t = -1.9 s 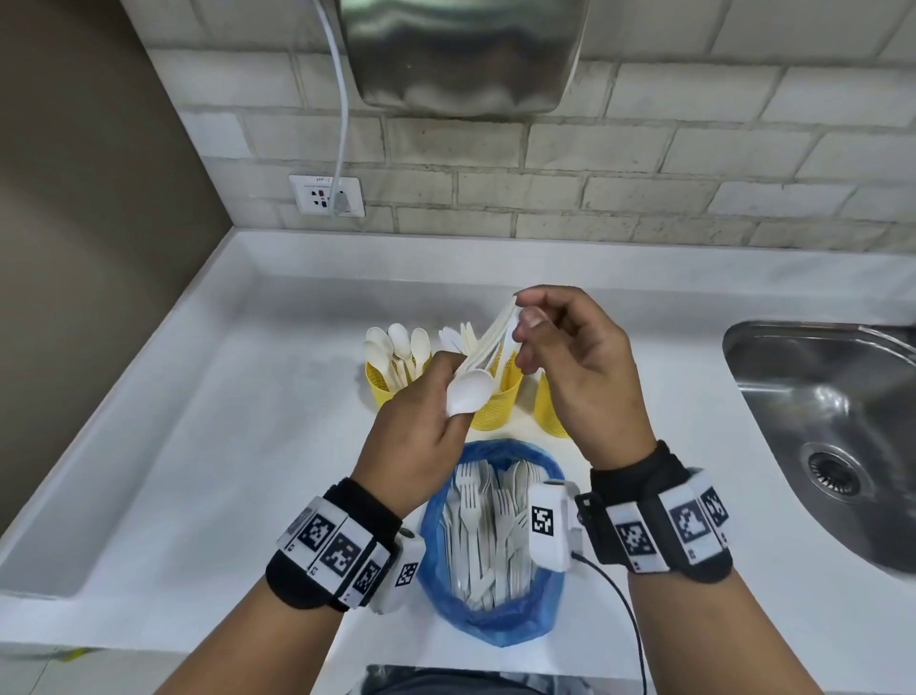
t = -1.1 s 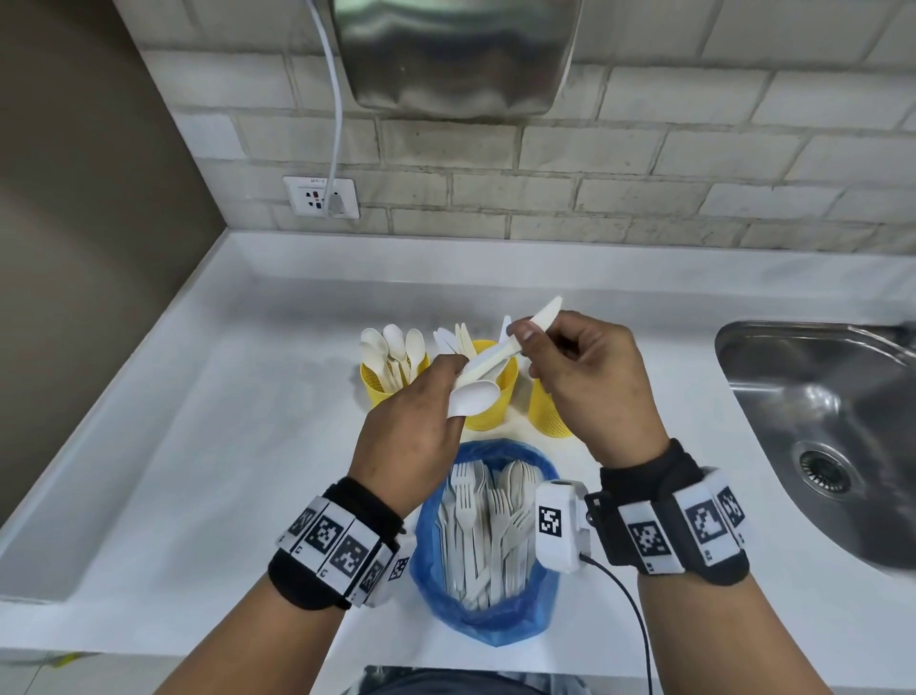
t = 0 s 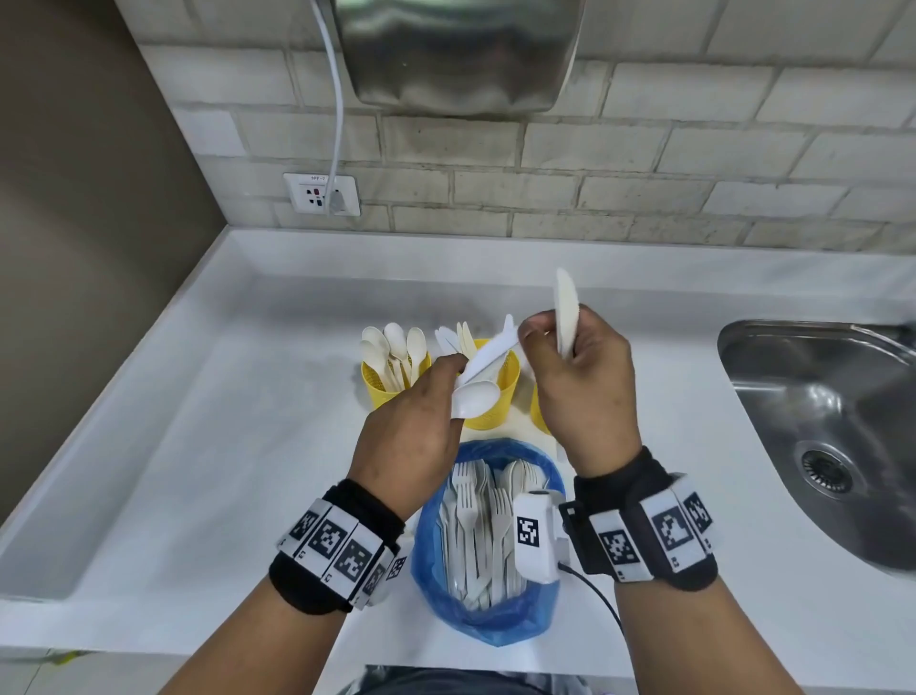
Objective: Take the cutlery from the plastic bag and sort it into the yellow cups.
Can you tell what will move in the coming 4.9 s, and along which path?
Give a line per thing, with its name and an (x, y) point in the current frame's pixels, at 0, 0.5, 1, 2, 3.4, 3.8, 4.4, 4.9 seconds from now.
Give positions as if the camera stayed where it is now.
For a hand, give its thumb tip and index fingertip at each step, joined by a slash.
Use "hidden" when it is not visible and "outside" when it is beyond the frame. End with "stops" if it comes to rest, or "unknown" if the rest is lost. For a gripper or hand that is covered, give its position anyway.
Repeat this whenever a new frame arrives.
white plastic spoons: (474, 398) (477, 398) (472, 388) hidden (407, 352) (406, 352) hidden hidden
pair of white plastic knives: (565, 318) (606, 330) (607, 316) (500, 344) (541, 340) (512, 315) (494, 353) (493, 354)
left hand: (453, 411)/(461, 366) (458, 408)/(464, 361) (457, 400)/(459, 361) (482, 415)/(470, 404) (383, 367)/(403, 317) (411, 365)/(398, 329) (401, 403)/(407, 387) (401, 404)/(407, 394)
right hand: (532, 325)/(528, 335) (626, 296)/(618, 313) (581, 314)/(572, 329) (490, 338)/(504, 351) (544, 319)/(532, 310) (516, 299)/(518, 308) (505, 343)/(504, 318) (496, 391)/(489, 405)

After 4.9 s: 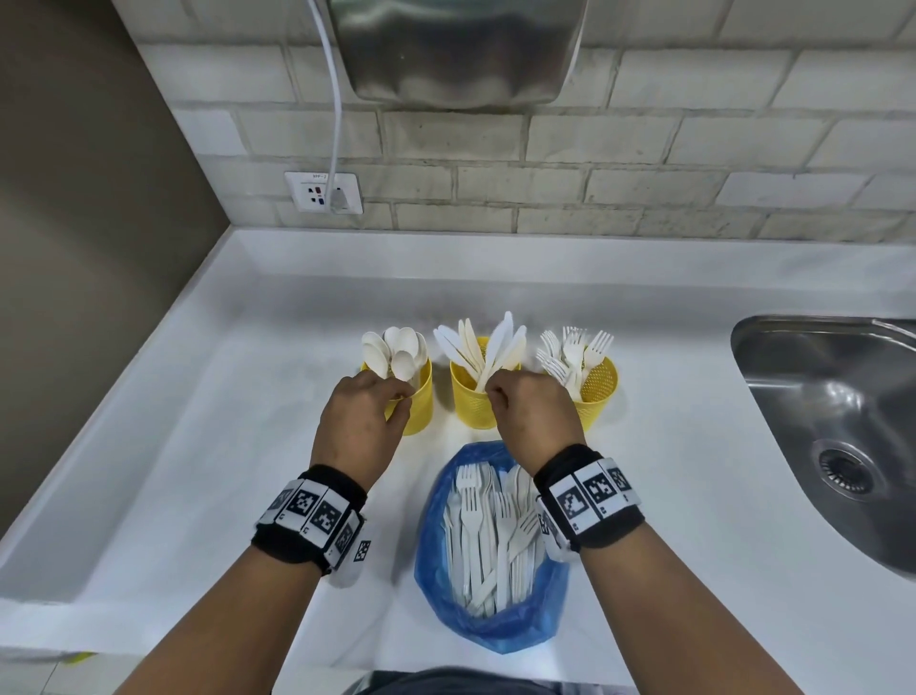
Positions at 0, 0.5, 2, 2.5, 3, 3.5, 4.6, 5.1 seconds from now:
blue plastic bag of cutlery: (491, 547) (491, 547) (500, 543) (504, 532) (510, 526) (513, 522) (519, 532) (512, 533)
left hand: (404, 406)/(410, 396) (400, 405)/(408, 396) (492, 552)/(460, 534) (508, 558)/(476, 525) (506, 547)/(466, 505) (514, 551)/(480, 516) (491, 530)/(482, 519) (497, 532)/(480, 514)
right hand: (501, 392)/(493, 407) (507, 395)/(498, 408) (526, 541)/(550, 560) (526, 529)/(539, 531) (560, 533)/(578, 558) (545, 531)/(579, 559) (540, 530)/(569, 546) (538, 528)/(563, 539)

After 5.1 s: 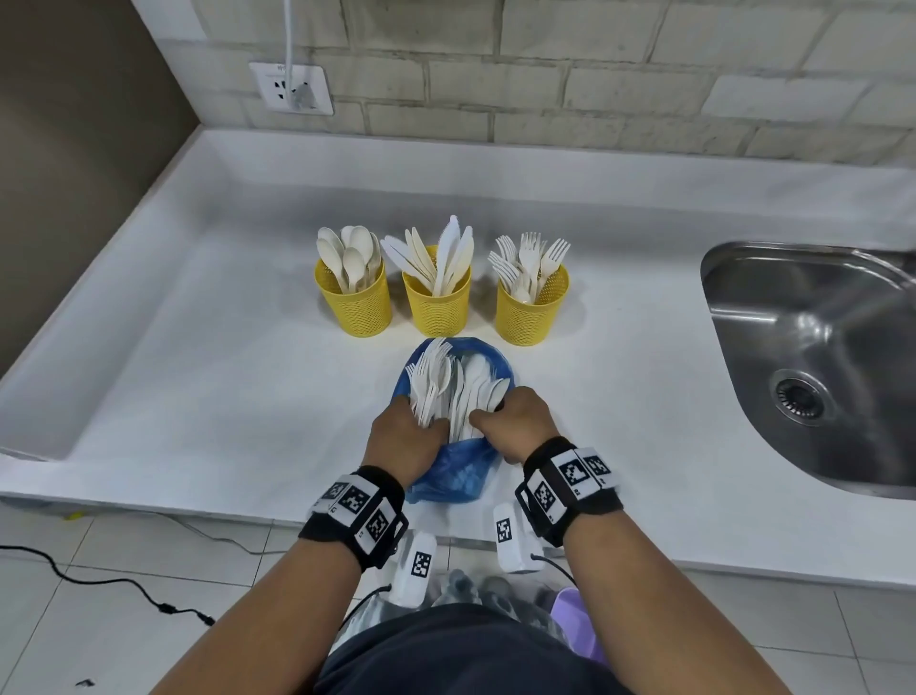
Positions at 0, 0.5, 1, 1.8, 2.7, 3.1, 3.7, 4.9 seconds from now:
bunch of mixed white plastic cutlery: (429, 384) (422, 376) (419, 375) (399, 361) (384, 366) (400, 356) (431, 363) (434, 371)
blue plastic bag of cutlery: (455, 421) (445, 422) (441, 427) (443, 422) (436, 421) (439, 421) (447, 419) (441, 440)
left hand: (440, 419)/(428, 405) (433, 405)/(439, 390) (430, 409)/(442, 409) (434, 390)/(430, 372) (405, 396)/(393, 395) (405, 384)/(390, 377) (422, 396)/(410, 384) (432, 422)/(406, 394)
right hand: (480, 419)/(498, 426) (479, 416)/(499, 424) (472, 396)/(472, 397) (494, 404)/(477, 408) (496, 401)/(478, 377) (498, 422)/(488, 419) (476, 423)/(496, 446) (466, 393)/(468, 398)

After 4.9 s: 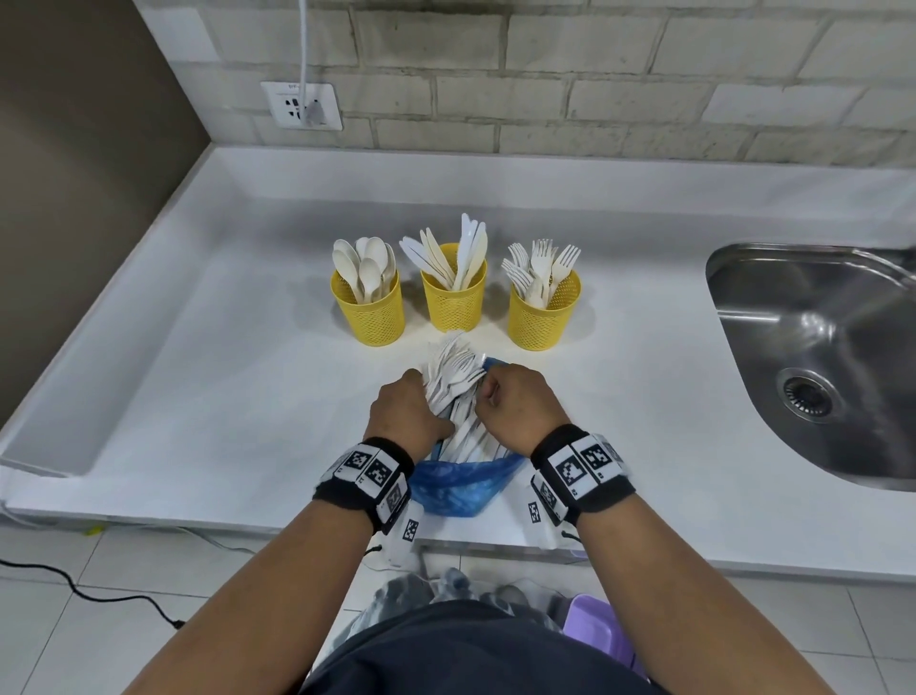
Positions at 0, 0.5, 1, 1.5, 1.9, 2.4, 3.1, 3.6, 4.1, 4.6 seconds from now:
bunch of mixed white plastic cutlery: (451, 377) (412, 341) (442, 317) (449, 316) (455, 317) (479, 311) (492, 306) (493, 307) (504, 296) (538, 265)
left hand: (451, 428)/(424, 401) (450, 383)/(451, 360) (487, 338)/(481, 326) (506, 332)/(490, 337) (493, 324)/(484, 294) (518, 322)/(509, 299) (487, 256)/(508, 221) (483, 238)/(510, 236) (432, 250)/(462, 251) (462, 303)/(488, 319)
right hand: (484, 398)/(486, 403) (448, 420)/(449, 398) (451, 395)/(438, 341) (464, 376)/(452, 356) (460, 375)/(463, 317) (480, 356)/(479, 301) (466, 364)/(472, 353) (463, 356)/(466, 344) (468, 329)/(468, 302) (493, 292)/(494, 281)

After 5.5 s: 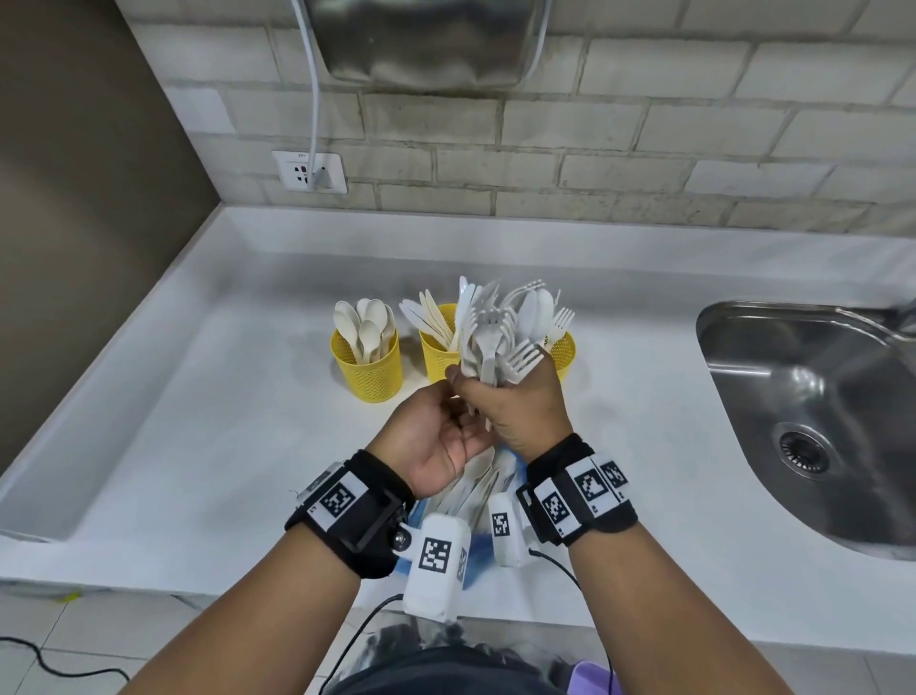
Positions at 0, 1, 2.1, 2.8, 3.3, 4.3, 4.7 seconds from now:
bunch of mixed white plastic cutlery: (501, 344) (434, 326) (373, 302) (424, 326) (424, 329) (438, 334) (441, 329)
bunch of white plastic forks: hidden hidden hidden hidden (483, 316) (581, 273) (535, 277)
left hand: (469, 381)/(498, 380) (480, 363)/(488, 346) (413, 328)/(423, 328) (468, 355)/(468, 332) (473, 362)/(467, 356) (481, 369)/(483, 357) (488, 365)/(492, 359)
right hand: (455, 373)/(466, 347) (427, 398)/(422, 382) (390, 402)/(384, 373) (503, 328)/(486, 302) (484, 326)/(487, 323) (537, 271)/(527, 273) (520, 270)/(486, 289)

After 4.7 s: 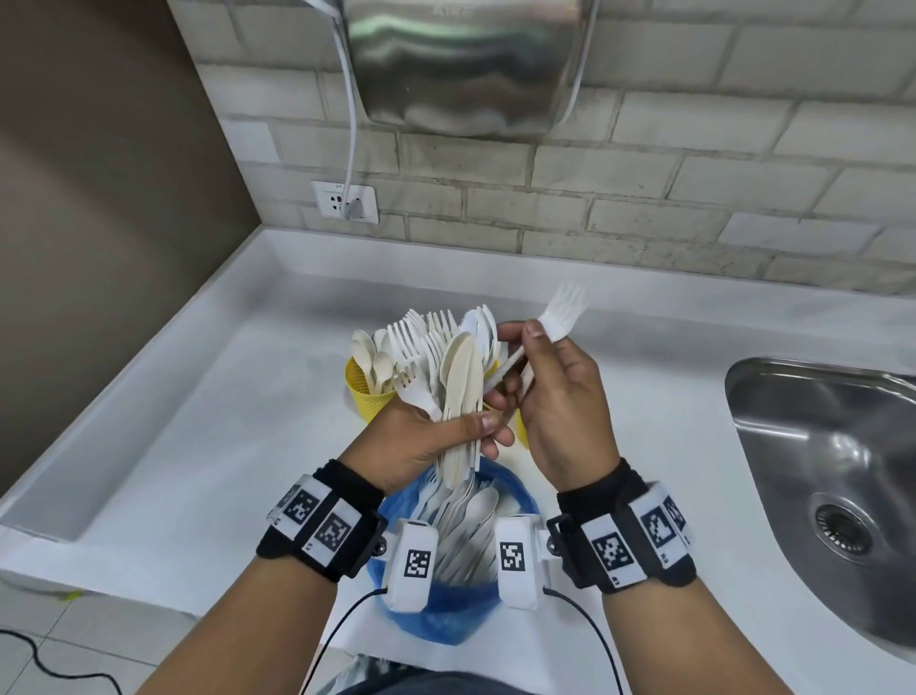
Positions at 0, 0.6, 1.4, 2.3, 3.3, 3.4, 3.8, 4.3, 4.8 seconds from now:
bunch of mixed white plastic cutlery: (448, 373) (455, 373) (452, 371) (468, 381) (459, 354) (462, 345) (470, 354) (471, 352) (477, 348)
bunch of white plastic forks: (547, 330) (553, 327) (538, 332) (588, 285) (606, 354) (548, 368) (577, 362) (671, 320) (574, 314)
left hand: (492, 415)/(498, 408) (499, 414)/(503, 413) (496, 401)/(505, 390) (497, 426)/(489, 429) (486, 384)/(481, 405) (481, 392)/(476, 396) (490, 374)/(493, 369) (485, 373)/(475, 363) (482, 368)/(467, 346)
right hand: (532, 322)/(496, 337) (510, 344)/(496, 351) (511, 344)/(500, 360) (532, 301)/(532, 311) (503, 350)/(539, 342) (464, 386)/(484, 382) (503, 356)/(513, 374) (621, 300)/(584, 309) (518, 332)/(521, 354)

